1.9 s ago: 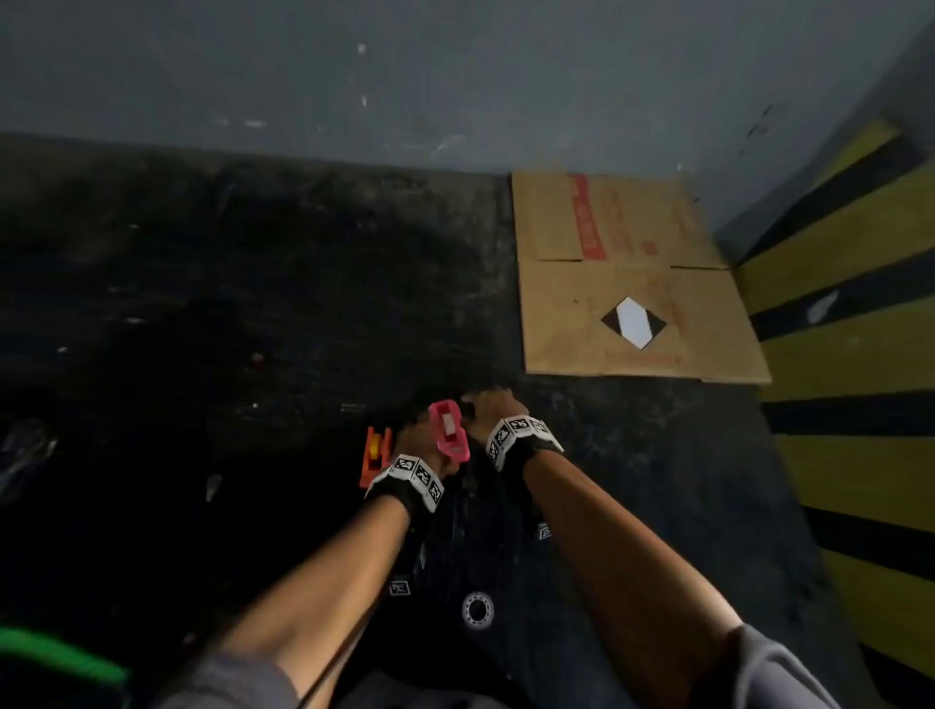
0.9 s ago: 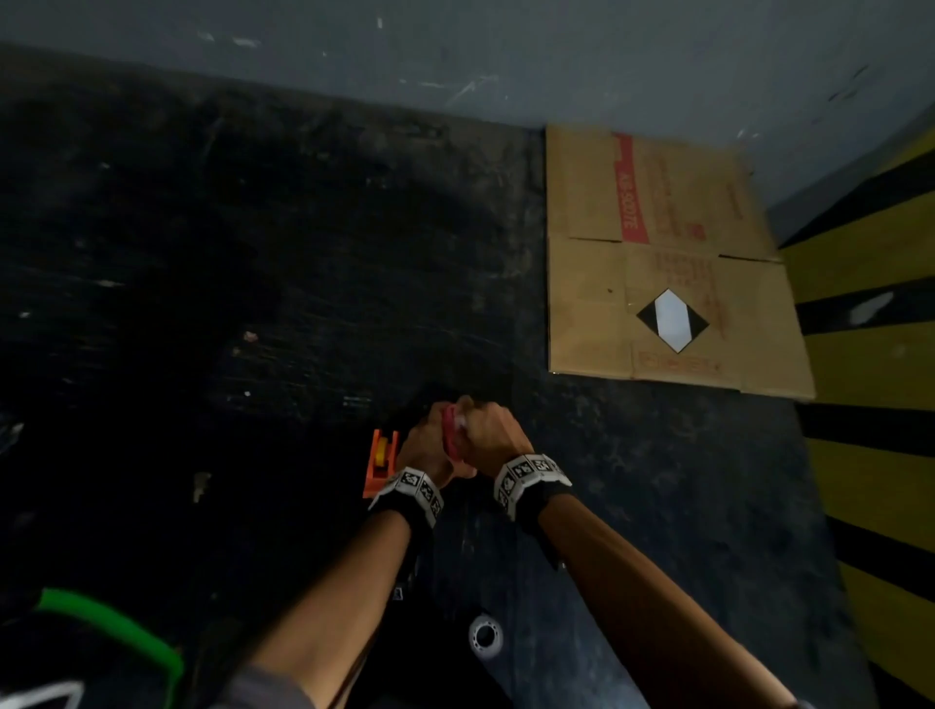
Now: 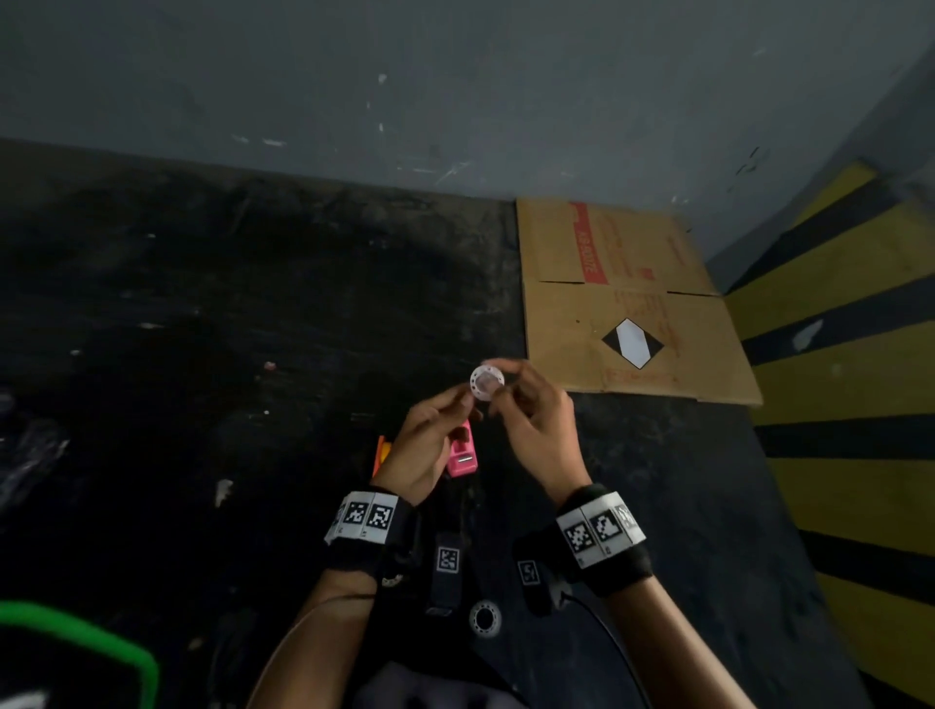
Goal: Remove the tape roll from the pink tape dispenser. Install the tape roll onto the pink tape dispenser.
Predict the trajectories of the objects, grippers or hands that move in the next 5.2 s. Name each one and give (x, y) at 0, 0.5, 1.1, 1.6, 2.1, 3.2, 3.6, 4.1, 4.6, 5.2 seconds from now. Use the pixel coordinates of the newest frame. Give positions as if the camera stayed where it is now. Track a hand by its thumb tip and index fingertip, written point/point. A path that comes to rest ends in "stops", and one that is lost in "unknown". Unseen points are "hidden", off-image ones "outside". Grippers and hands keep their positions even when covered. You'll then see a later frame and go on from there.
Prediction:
small white tape roll: (486, 382) (503, 417) (516, 565) stops
small white tape roll: (485, 618) (485, 618) (485, 618) (491, 549) (483, 516) (474, 450) (461, 433) (459, 434) (464, 439) (464, 441)
small translucent tape spindle: (486, 382) (465, 429) (441, 477) (461, 512) (469, 514) (472, 450) (464, 440) (456, 430) hidden hidden
left hand: (472, 398)/(485, 387) (451, 426)/(469, 431) (430, 473)/(435, 484) (452, 504)/(457, 509) (463, 507)/(469, 508) (448, 484)/(440, 448) (462, 464)/(435, 406) (465, 463)/(443, 410) stops
right hand: (493, 385)/(486, 369) (503, 428)/(504, 426) (495, 591)/(512, 553) (483, 565)/(491, 542) (478, 537)/(486, 500) (478, 449)/(473, 438) (456, 430)/(458, 427) (448, 431)/(462, 428) (472, 430)/(468, 426) (471, 471)/(468, 466)

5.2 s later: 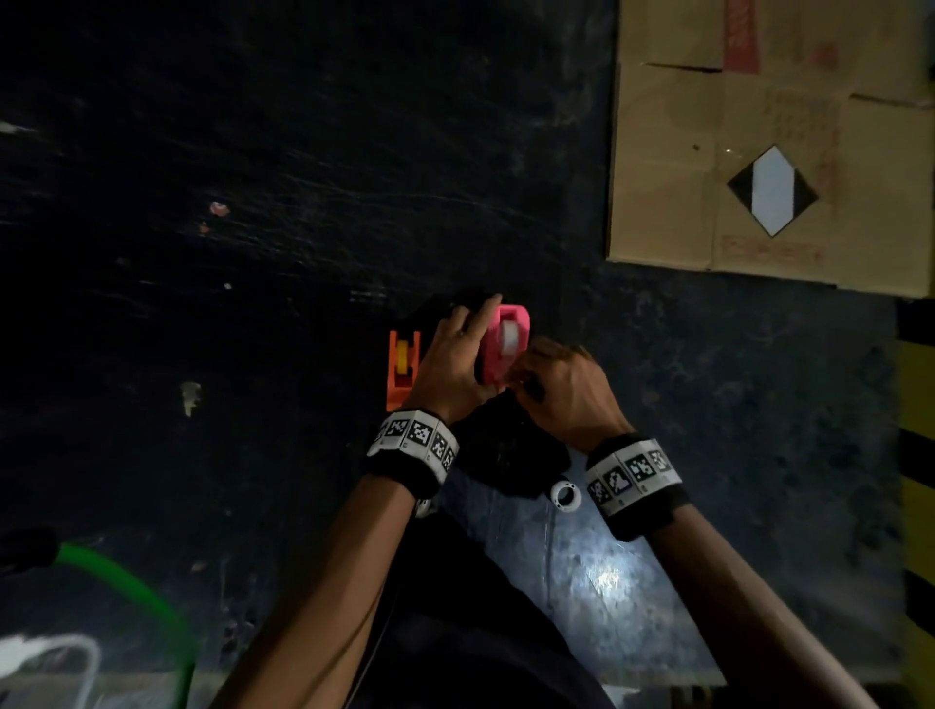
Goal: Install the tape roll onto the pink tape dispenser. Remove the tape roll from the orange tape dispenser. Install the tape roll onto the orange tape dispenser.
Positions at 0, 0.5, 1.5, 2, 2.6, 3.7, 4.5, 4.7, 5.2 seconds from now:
orange tape dispenser body: (405, 370) (408, 365) (474, 446) (482, 483) (486, 493) (484, 504) (477, 521) (484, 516) (490, 521)
orange dispenser side cover: (392, 368) (391, 356) (331, 462) (323, 526) (274, 671) (274, 671) (274, 671) (326, 528) (346, 524)
small white tape roll: (418, 495) (418, 495) (418, 495) (418, 495) (418, 495) (441, 512) (474, 504) (485, 495) (487, 504)
small yellow tape roll: (402, 357) (401, 357) (474, 423) (483, 466) (396, 504) hidden (385, 529) stops
left hand: (507, 385)/(490, 297) (419, 374)/(416, 299) (353, 462)/(342, 425) (366, 490)/(344, 434) (403, 545)/(404, 513) (441, 569)/(425, 519) (443, 561)/(446, 515) (364, 504)/(334, 443) (362, 527)/(340, 461)
right hand: (520, 394)/(516, 385) (495, 382)/(490, 361) (479, 476)/(488, 414) (489, 530)/(500, 465) (496, 540)/(503, 475) (486, 551)/(487, 484) (481, 579)/(496, 490) (490, 575)/(504, 498) (492, 579)/(502, 498)

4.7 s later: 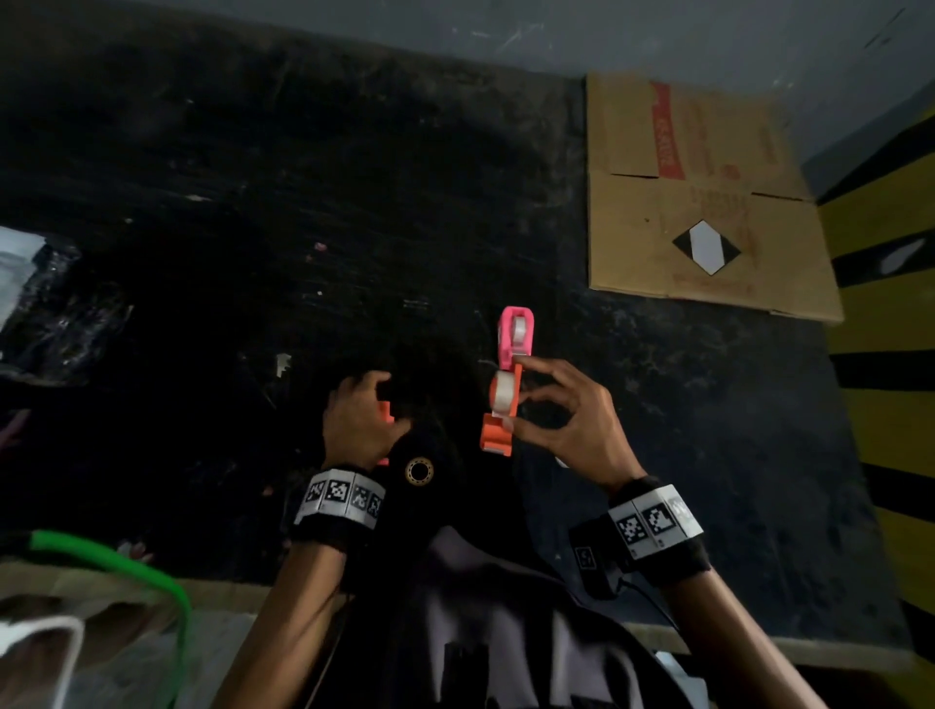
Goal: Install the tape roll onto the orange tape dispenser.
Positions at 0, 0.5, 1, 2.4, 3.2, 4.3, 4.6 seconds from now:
orange tape dispenser body: (501, 414) (505, 417) (498, 413) (471, 394) (447, 327) stops
orange dispenser side cover: (386, 424) (404, 409) (468, 406) (455, 374) (439, 314) (438, 316) (437, 323)
small white tape roll: (503, 390) (504, 397) (497, 391) (472, 377) (449, 314) stops
left hand: (411, 420)/(392, 378) (410, 431)/(399, 379) (469, 431)/(464, 366) (452, 409)/(450, 359) (446, 331)/(436, 304) (443, 339)/(434, 320) (439, 338)/(428, 322)
right hand: (507, 423)/(515, 369) (507, 429)/(514, 366) (503, 422)/(511, 357) (481, 397)/(478, 346) (458, 327)/(454, 303) (448, 345)/(443, 338) (453, 358)/(448, 351)

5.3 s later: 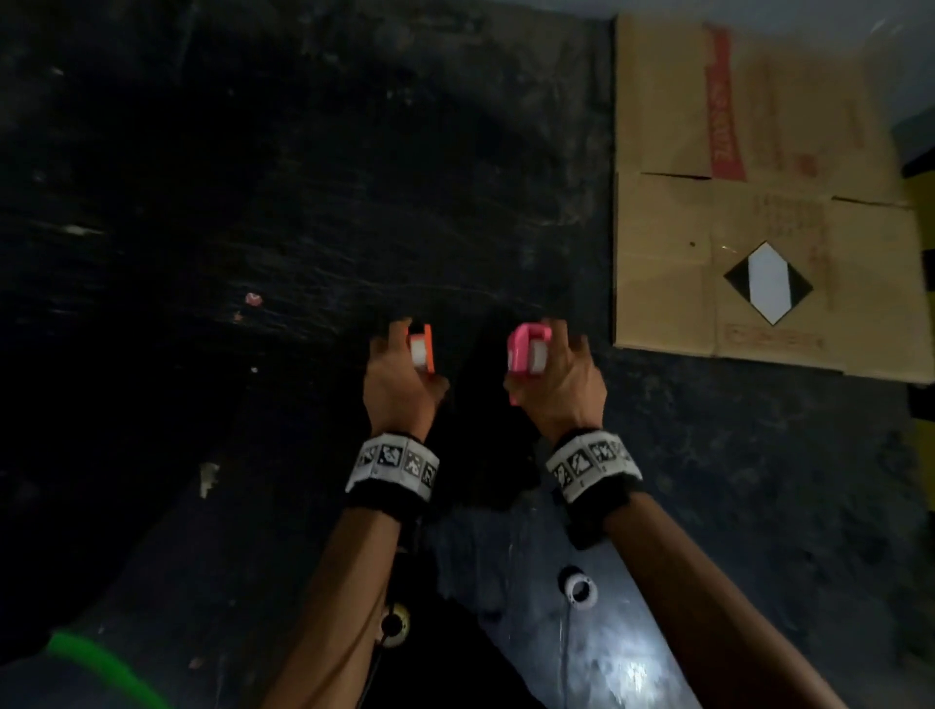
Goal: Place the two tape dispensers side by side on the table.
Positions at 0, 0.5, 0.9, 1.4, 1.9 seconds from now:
pink tape dispenser: (527, 355) (539, 299) stops
orange tape dispenser body: (422, 352) (420, 294) stops
orange dispenser side cover: (411, 340) (409, 292) stops
small white tape roll: (580, 591) (580, 591) (580, 591) (576, 590) (500, 546)
small white tape roll: (538, 354) (545, 291) stops
small white tape roll: (418, 351) (421, 284) stops
small yellow tape roll: (393, 624) (393, 624) (396, 621) (399, 617) (374, 535)
left hand: (443, 382)/(410, 322) (442, 315)/(388, 258) (445, 599)/(419, 521) (403, 650)/(408, 604) (382, 564)/(384, 532)
right hand: (510, 379)/(542, 330) (523, 335)/(577, 274) (557, 621)/(586, 552) (571, 620)/(574, 578) (503, 564)/(496, 543)

